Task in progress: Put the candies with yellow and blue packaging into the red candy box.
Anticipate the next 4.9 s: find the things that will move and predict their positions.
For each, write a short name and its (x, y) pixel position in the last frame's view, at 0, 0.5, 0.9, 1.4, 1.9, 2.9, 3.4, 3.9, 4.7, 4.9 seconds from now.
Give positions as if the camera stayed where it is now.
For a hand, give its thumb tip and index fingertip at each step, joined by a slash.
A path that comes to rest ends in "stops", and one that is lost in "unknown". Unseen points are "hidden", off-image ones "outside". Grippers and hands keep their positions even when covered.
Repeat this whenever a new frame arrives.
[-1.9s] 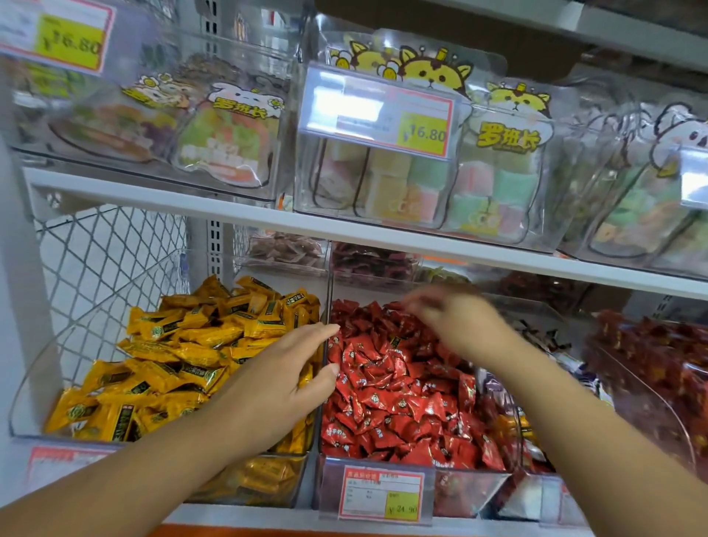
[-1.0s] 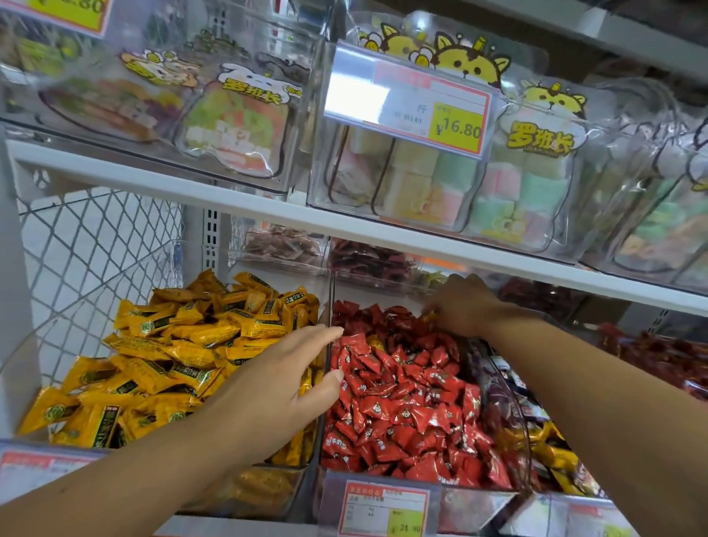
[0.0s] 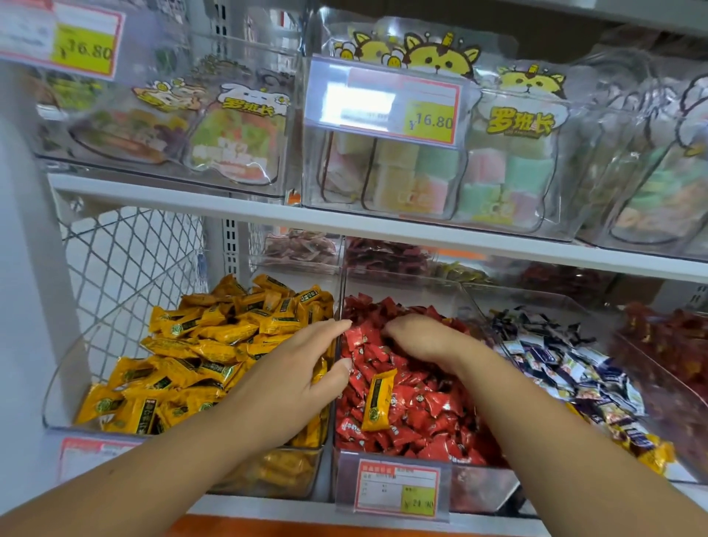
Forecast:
yellow wrapped candy: (379, 400) (379, 400) (377, 410) (309, 264) hidden hidden hidden hidden hidden hidden
yellow wrapped candy: (392, 319) (398, 305) (400, 374) (342, 263) hidden hidden hidden hidden hidden hidden
yellow wrapped candy: hidden hidden hidden hidden hidden hidden (393, 326) (393, 326) (398, 337) (411, 296)
left hand: (354, 358)/(357, 310) (354, 356)/(357, 310) (354, 357)/(357, 311) (354, 374)/(351, 314) stops
right hand: (386, 326)/(385, 339) (388, 319)/(393, 295) (387, 406)/(359, 381) (315, 285)/(328, 278) (403, 413)/(373, 339) (416, 403)/(401, 335) (416, 313)/(409, 287) (424, 371)/(415, 359) (389, 341)/(396, 333) (398, 292)/(403, 298)

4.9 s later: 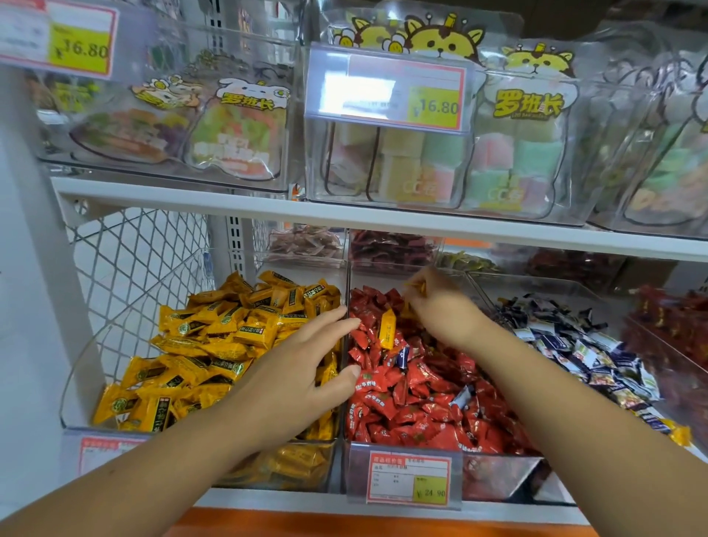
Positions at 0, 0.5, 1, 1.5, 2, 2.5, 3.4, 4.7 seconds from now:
yellow wrapped candy: (387, 329) (411, 313) (536, 306) (516, 312) (461, 307) (380, 300) hidden hidden
yellow wrapped candy: (418, 288) (423, 286) (554, 274) (542, 302) (528, 293) (357, 277) hidden hidden
right hand: (405, 284)/(410, 290) (394, 289)/(405, 287) (523, 275)/(529, 268) (509, 305)/(513, 296) (502, 295)/(499, 300) (353, 246)/(355, 246) (392, 359)/(384, 311) (413, 301)/(418, 295)

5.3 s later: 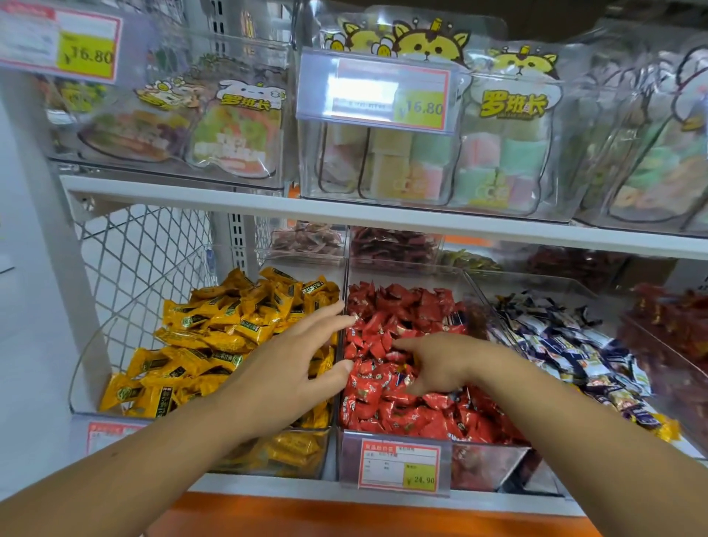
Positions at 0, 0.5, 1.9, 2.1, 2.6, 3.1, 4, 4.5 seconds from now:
blue and white wrapped candy: hidden (381, 323) (358, 333) (358, 333) (358, 333) (358, 333) (506, 278) hidden
right hand: (400, 391)/(390, 336) (380, 340)/(382, 301) (346, 232)/(333, 232) (363, 321)/(353, 309) (397, 339)/(394, 328) (437, 308)/(444, 300) (478, 285)/(473, 279) (468, 394)/(438, 383)

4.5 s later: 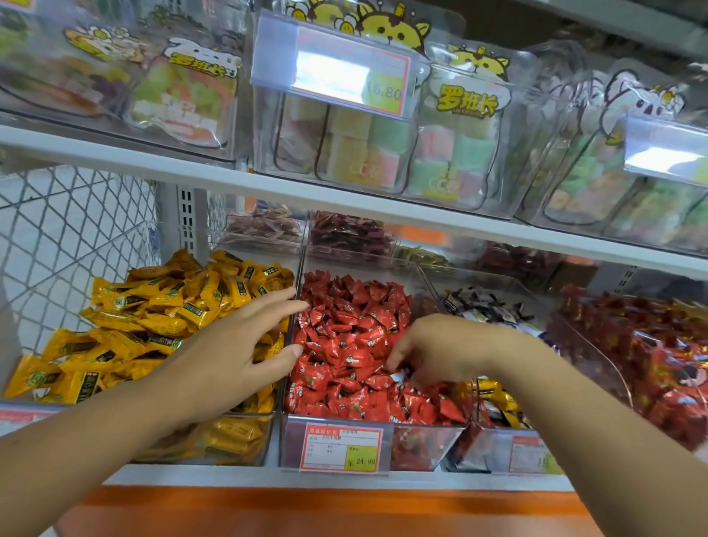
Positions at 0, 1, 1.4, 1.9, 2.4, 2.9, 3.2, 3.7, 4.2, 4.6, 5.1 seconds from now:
blue and white wrapped candy: hidden hidden hidden hidden hidden (346, 320) (363, 376) (357, 379) (390, 282) (330, 271) (345, 305)
yellow wrapped candy: hidden hidden hidden hidden (343, 393) (343, 393) (343, 393) (337, 395) (343, 294) hidden hidden
right hand: (413, 380)/(386, 370) (408, 324)/(395, 314) (337, 374)/(316, 316) (303, 407)/(285, 387) (363, 331)/(343, 304) (337, 332)/(345, 331) (362, 385)/(371, 394) (338, 413)/(370, 395) (364, 292)/(388, 305) (296, 272)/(292, 268) (351, 396)/(352, 365)

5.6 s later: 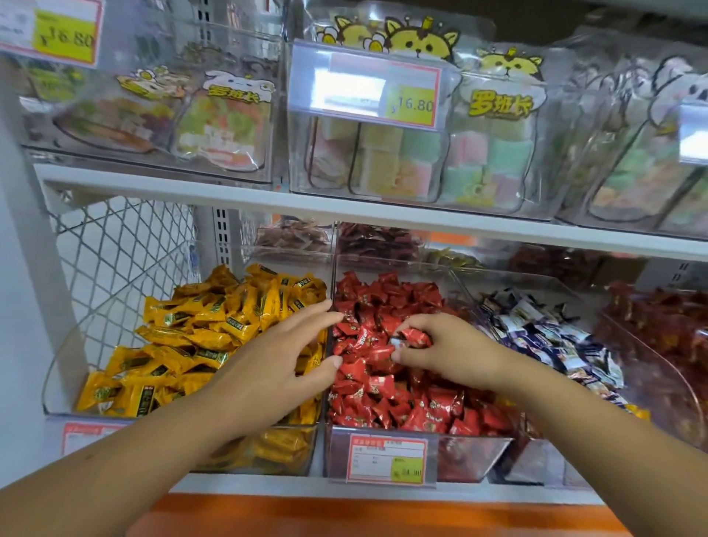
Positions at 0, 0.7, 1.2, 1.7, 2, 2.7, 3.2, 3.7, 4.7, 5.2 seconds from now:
blue and white wrapped candy: (397, 344) (409, 355) (404, 383) (411, 349) hidden hidden hidden hidden hidden hidden
yellow wrapped candy: hidden hidden hidden (407, 398) (407, 398) (396, 372) (387, 353) (417, 339) hidden hidden
right hand: (387, 355)/(395, 350) (397, 369)/(392, 339) (391, 400)/(391, 376) (399, 351)/(393, 352) (473, 307)/(469, 299) (394, 390)/(379, 372) (366, 341)/(367, 335) (400, 325)/(389, 310) (363, 382)/(353, 341) (355, 395)/(340, 384)

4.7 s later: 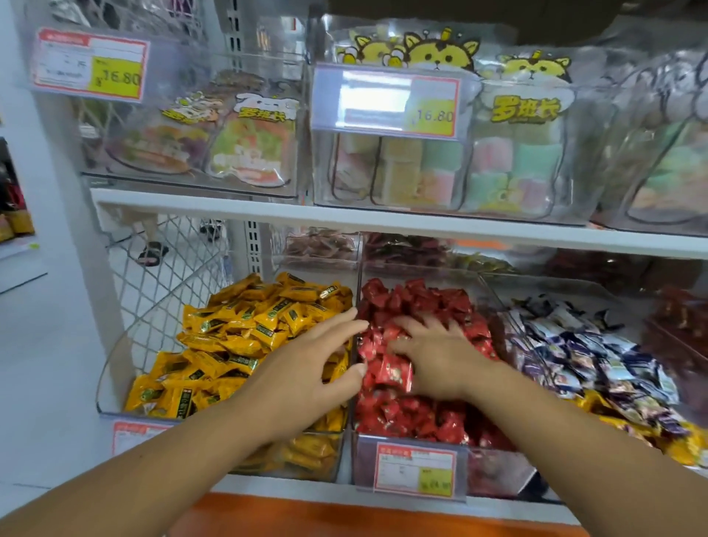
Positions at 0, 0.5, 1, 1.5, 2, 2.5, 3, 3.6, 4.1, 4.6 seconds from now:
blue and white wrapped candy: hidden hidden (409, 368) (405, 358) (415, 361) hidden hidden hidden hidden (458, 355)
blue and white wrapped candy: hidden hidden hidden hidden hidden hidden hidden hidden (362, 381) (424, 334)
right hand: (389, 390)/(379, 349) (381, 404)/(366, 392) (411, 374)/(399, 343) (407, 357)/(409, 342) (419, 349)/(404, 351) (401, 349)/(402, 346) (384, 399)/(377, 380) (373, 347)/(362, 359) (358, 386)/(360, 369) (435, 338)/(421, 336)

